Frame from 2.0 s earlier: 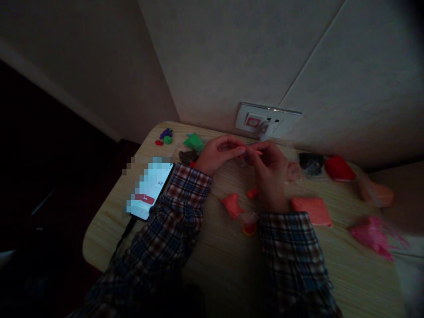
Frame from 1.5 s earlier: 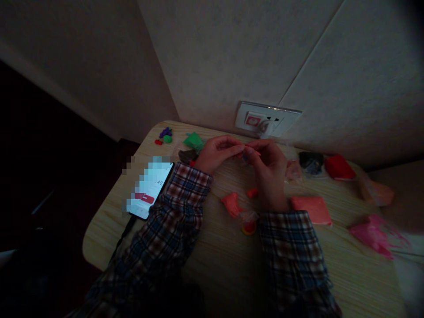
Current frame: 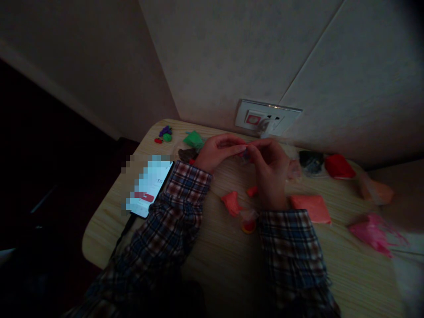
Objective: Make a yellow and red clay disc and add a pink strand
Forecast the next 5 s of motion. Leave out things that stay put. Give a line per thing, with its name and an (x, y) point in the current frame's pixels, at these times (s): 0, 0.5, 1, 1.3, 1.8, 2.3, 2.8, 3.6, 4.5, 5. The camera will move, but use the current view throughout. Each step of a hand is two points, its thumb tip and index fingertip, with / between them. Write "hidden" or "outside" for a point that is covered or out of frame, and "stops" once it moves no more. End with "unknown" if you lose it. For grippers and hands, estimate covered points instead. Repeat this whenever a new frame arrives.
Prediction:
thin pink clay strand: (246, 146) (245, 144) (247, 145) (246, 145) (247, 146) (244, 144) (241, 142) (240, 140) (241, 142) (242, 143)
left hand: (249, 148)/(244, 145) (247, 145)/(242, 146) (248, 147)/(243, 144) (248, 148)/(243, 145) (247, 147)/(242, 145) (246, 146)/(241, 143) (242, 143)/(241, 136) (245, 148)/(241, 137) (247, 153)/(244, 141) (247, 153)/(245, 142)
right hand: (248, 146)/(249, 149) (247, 147)/(248, 147) (248, 147)/(249, 148) (250, 146)/(250, 149) (250, 146)/(251, 149) (249, 147)/(250, 149) (245, 148)/(246, 149) (245, 149)/(243, 143) (246, 148)/(249, 150) (248, 147)/(250, 150)

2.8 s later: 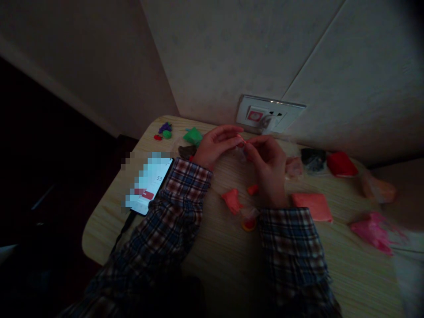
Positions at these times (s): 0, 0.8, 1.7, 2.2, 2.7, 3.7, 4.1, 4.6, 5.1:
left hand: (243, 140)/(242, 132) (247, 145)/(242, 134) (248, 150)/(245, 138) (248, 150)/(246, 139) (248, 146)/(245, 138) (249, 148)/(246, 139) (249, 151)/(247, 140) (246, 138)/(246, 140) (241, 135)/(243, 135)
right hand: (246, 145)/(247, 146) (246, 145)/(244, 139) (248, 145)/(250, 147) (249, 144)/(252, 147) (248, 144)/(249, 143) (251, 143)/(251, 145) (251, 143)/(252, 146) (256, 141)/(253, 140) (262, 140)/(254, 141)

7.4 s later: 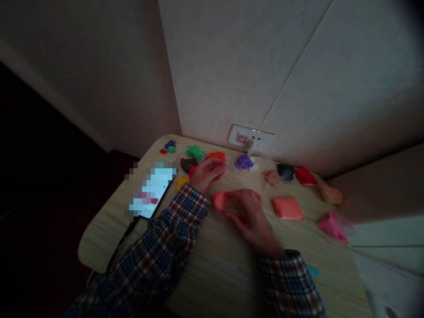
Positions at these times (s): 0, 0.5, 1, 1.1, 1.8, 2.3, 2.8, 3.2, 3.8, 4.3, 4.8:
thin pink clay strand: (222, 166) (223, 166) (224, 171) (225, 171) (233, 184) (233, 186) (235, 184) (237, 189) (246, 198) stops
small opened bag of salmon-pink clay: (220, 201) (221, 187) (226, 168) stops
small orange clay piece in plastic: (243, 194) (243, 194) (243, 194) (243, 194) (241, 190) (241, 189) (239, 186) stops
left hand: (228, 167)/(223, 165) (229, 168)/(223, 166) (233, 170)/(226, 170) (234, 171)/(227, 172) (243, 187)/(233, 185) (242, 189)/(233, 189) (239, 185)/(235, 184) (243, 189)/(236, 190) (251, 199)/(243, 198) stops
right hand: (225, 211)/(225, 198) (225, 198)/(225, 191) (252, 185)/(246, 179) (253, 187)/(247, 182) (256, 194)/(249, 191) (252, 197)/(243, 192) (246, 202)/(235, 193) (243, 203)/(240, 192) (248, 202)/(246, 197) stops

